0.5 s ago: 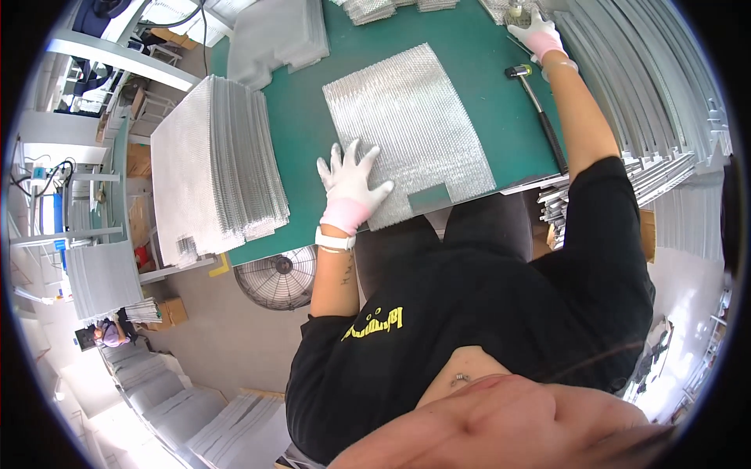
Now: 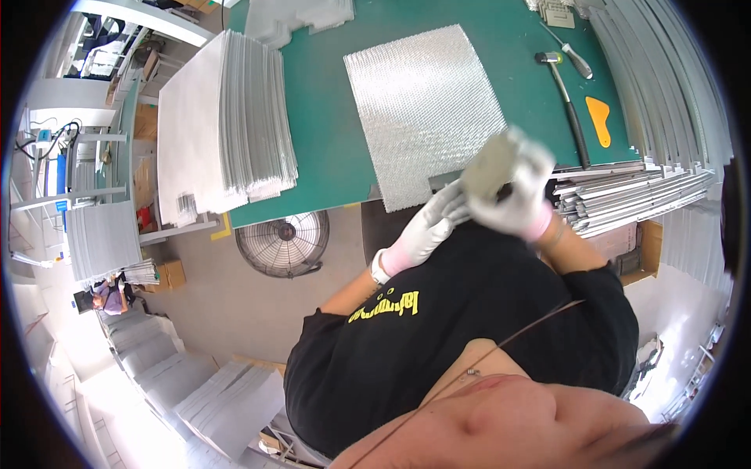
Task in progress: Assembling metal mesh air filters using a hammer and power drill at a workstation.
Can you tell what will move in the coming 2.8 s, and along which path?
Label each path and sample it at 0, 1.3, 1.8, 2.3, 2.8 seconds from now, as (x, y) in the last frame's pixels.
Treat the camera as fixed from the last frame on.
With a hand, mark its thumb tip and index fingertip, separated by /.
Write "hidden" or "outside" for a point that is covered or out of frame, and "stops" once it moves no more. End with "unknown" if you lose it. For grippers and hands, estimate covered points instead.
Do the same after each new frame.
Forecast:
notched silver mesh filter sheet: (425, 111) (425, 111) (425, 111) (432, 111) (442, 142)
gray-green plastic latch handle: (490, 168) (451, 198) (452, 201) (456, 194) (496, 206)
left hand: (451, 217)/(464, 190) (442, 201)/(453, 206) (441, 201)/(452, 201) (466, 165)/(472, 126) (488, 191)/(497, 160)
right hand: (476, 179)/(506, 135) (472, 191)/(468, 196) (482, 186)/(476, 192) (475, 189)/(457, 197) (504, 192)/(494, 189)

